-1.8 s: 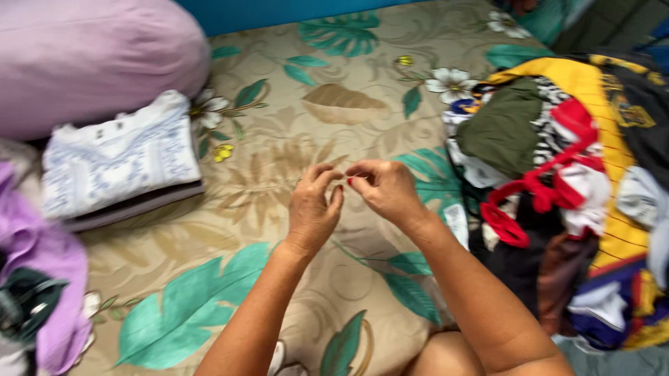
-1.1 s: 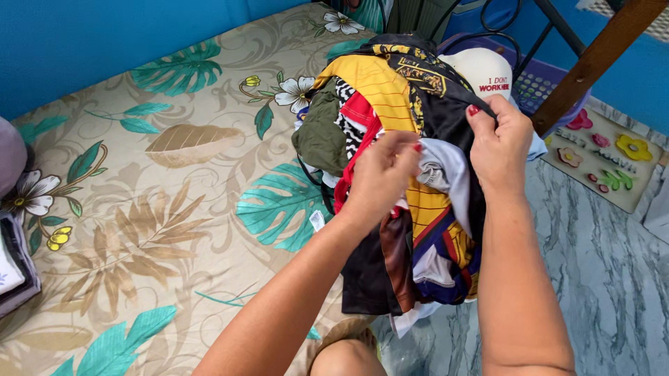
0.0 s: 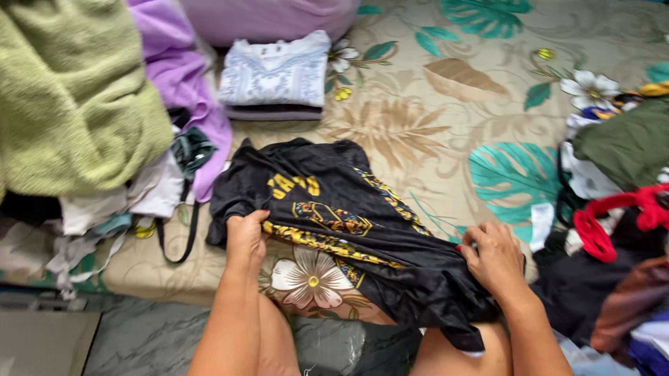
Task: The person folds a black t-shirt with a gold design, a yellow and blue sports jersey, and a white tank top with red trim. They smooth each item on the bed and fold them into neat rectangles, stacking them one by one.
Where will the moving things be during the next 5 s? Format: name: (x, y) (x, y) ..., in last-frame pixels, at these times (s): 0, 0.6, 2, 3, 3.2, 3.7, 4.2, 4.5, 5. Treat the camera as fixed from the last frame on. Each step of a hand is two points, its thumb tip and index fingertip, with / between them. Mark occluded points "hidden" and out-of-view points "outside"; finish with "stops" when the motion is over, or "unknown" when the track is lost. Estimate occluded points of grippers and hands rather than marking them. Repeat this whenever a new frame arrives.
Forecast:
black jersey with gold design: (340, 228) (357, 228) (326, 188) (341, 115) (384, 209) (390, 239) (376, 226) (373, 225) (372, 232)
left hand: (267, 210)/(259, 195) (226, 169)/(238, 162) (188, 182)/(188, 176) (155, 136)/(104, 113) (260, 273)/(260, 255) (307, 162)/(303, 152) (269, 167)/(248, 160) (215, 156)/(207, 151) (236, 168)/(219, 168)
right hand: (460, 248)/(466, 239) (488, 196)/(488, 181) (481, 175)/(474, 181) (533, 154)/(537, 138) (525, 211)/(528, 199) (466, 178)/(473, 165) (480, 171)/(503, 156) (536, 164)/(539, 161) (494, 155)/(491, 154)

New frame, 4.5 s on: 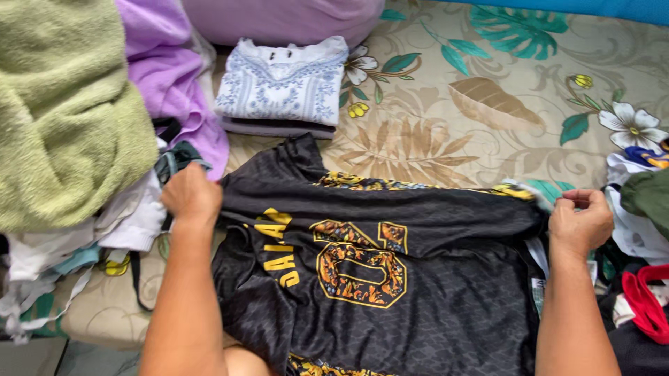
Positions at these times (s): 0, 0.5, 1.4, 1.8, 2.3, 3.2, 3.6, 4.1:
black jersey with gold design: (382, 266) (379, 270) (381, 260) (380, 263) (383, 230) (382, 227) (381, 239) (381, 237)
left hand: (211, 178)/(202, 173) (234, 191)/(215, 190) (215, 160)/(217, 153) (213, 150)/(219, 151) (218, 88)/(220, 85) (212, 105)/(210, 108) (232, 145)/(231, 148) (222, 132)/(209, 141)
right hand: (560, 203)/(562, 199) (512, 187)/(509, 186) (542, 164)/(532, 166) (523, 162)/(523, 165) (567, 122)/(566, 122) (545, 149)/(552, 127) (530, 162)/(547, 166) (533, 168)/(545, 170)

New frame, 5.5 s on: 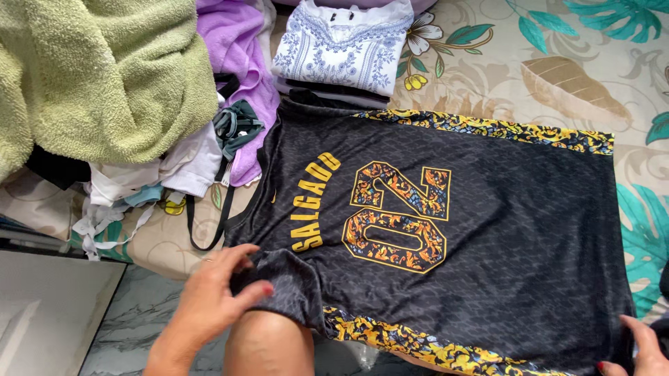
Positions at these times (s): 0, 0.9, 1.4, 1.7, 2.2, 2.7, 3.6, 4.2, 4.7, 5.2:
black jersey with gold design: (429, 230) (430, 192) (429, 193) (430, 197) (435, 165) (429, 223) (435, 205) (428, 207) (431, 199) (422, 207)
left hand: (264, 289)/(252, 255) (279, 202)/(285, 199) (247, 188)/(252, 181) (230, 205)/(225, 177) (230, 122)/(222, 87) (215, 240)/(215, 212) (319, 148)/(320, 143) (286, 146)/(291, 141) (300, 120)/(298, 106) (299, 170)/(312, 181)
right hand: (593, 351)/(620, 313) (591, 256)/(607, 252) (606, 256)/(604, 245) (624, 270)/(624, 263) (651, 223)/(664, 220) unknown

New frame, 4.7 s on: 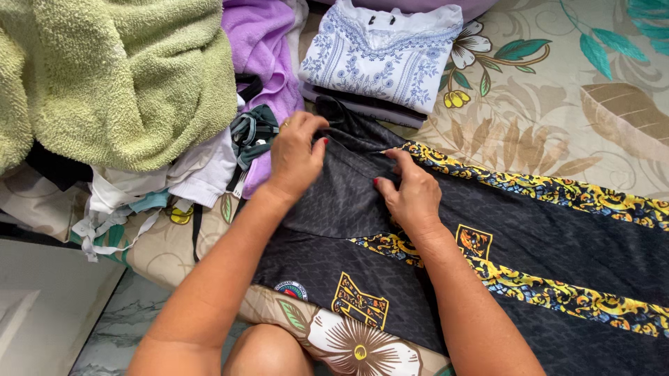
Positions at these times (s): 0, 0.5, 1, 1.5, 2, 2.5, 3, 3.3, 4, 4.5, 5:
black jersey with gold design: (465, 251) (455, 259) (437, 259) (443, 261) (469, 255) (449, 238) (438, 242) (454, 251) (448, 288) (433, 280) (436, 281)
left hand: (325, 143)/(325, 128) (319, 200)/(332, 211) (272, 261)/(267, 210) (298, 255)/(301, 233) (326, 129)/(308, 112) (330, 116)/(329, 116) (310, 85)/(312, 79) (278, 115)/(284, 107) (259, 231)/(261, 227) (260, 232)/(266, 228) (266, 218)/(281, 197)
right hand: (380, 181)/(390, 160) (364, 176)/(374, 168) (341, 311)/(334, 307) (337, 298)/(335, 289) (480, 187)/(489, 163) (375, 154)/(387, 133) (559, 206)/(561, 189) (636, 282)/(638, 267) (613, 312)/(608, 302) (338, 222)/(337, 214) (359, 245)/(352, 218)

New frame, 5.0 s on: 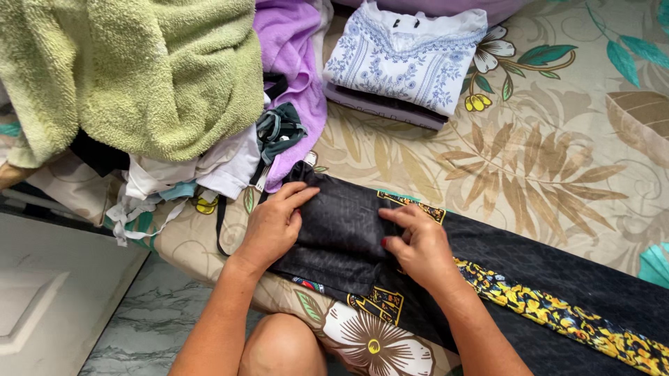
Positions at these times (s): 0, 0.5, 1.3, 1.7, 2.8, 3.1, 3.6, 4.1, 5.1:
black jersey with gold design: (465, 277) (467, 274) (460, 276) (460, 279) (479, 293) (484, 308) (467, 300) (451, 292) (414, 287)
left hand: (296, 208)/(311, 188) (302, 160)/(292, 171) (298, 172)/(285, 168) (310, 203)/(303, 185) (380, 266)/(412, 244) (382, 284)/(413, 258) (470, 328)/(479, 272) (486, 330)/(484, 267) (366, 228)/(388, 226)
right hand: (387, 239)/(381, 212) (385, 225)/(381, 209) (380, 226)/(379, 205) (390, 222)/(381, 207) (560, 333)/(546, 298) outside/(628, 360) (609, 323)/outside outside (440, 268)/(426, 232)

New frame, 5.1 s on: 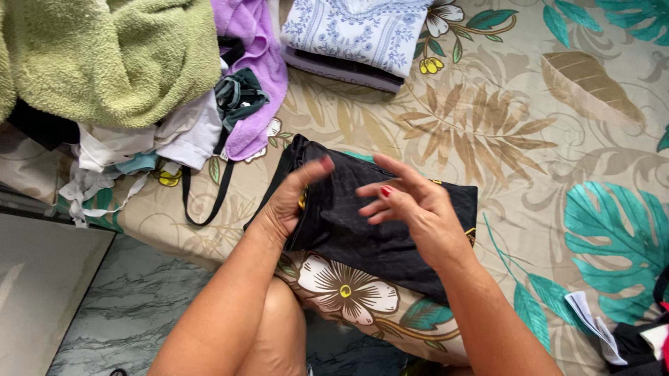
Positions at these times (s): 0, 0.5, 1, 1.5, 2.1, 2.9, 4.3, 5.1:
black jersey with gold design: (371, 219) (362, 212) (364, 212) (360, 215) (356, 213) (362, 212) (365, 216) (355, 211)
left hand: (325, 165)/(347, 167) (302, 199)/(303, 138) (296, 210)/(321, 180) (289, 219)/(306, 160) (276, 218)/(299, 156) (352, 205)/(348, 161) (362, 190)/(386, 178) (361, 209)/(366, 172)
right hand: (390, 191)/(380, 164) (390, 241)/(410, 183) (403, 224)/(419, 182) (446, 196)/(446, 185) (439, 182)/(440, 181) (378, 234)/(411, 180) (385, 230)/(411, 167) (327, 253)/(366, 187)

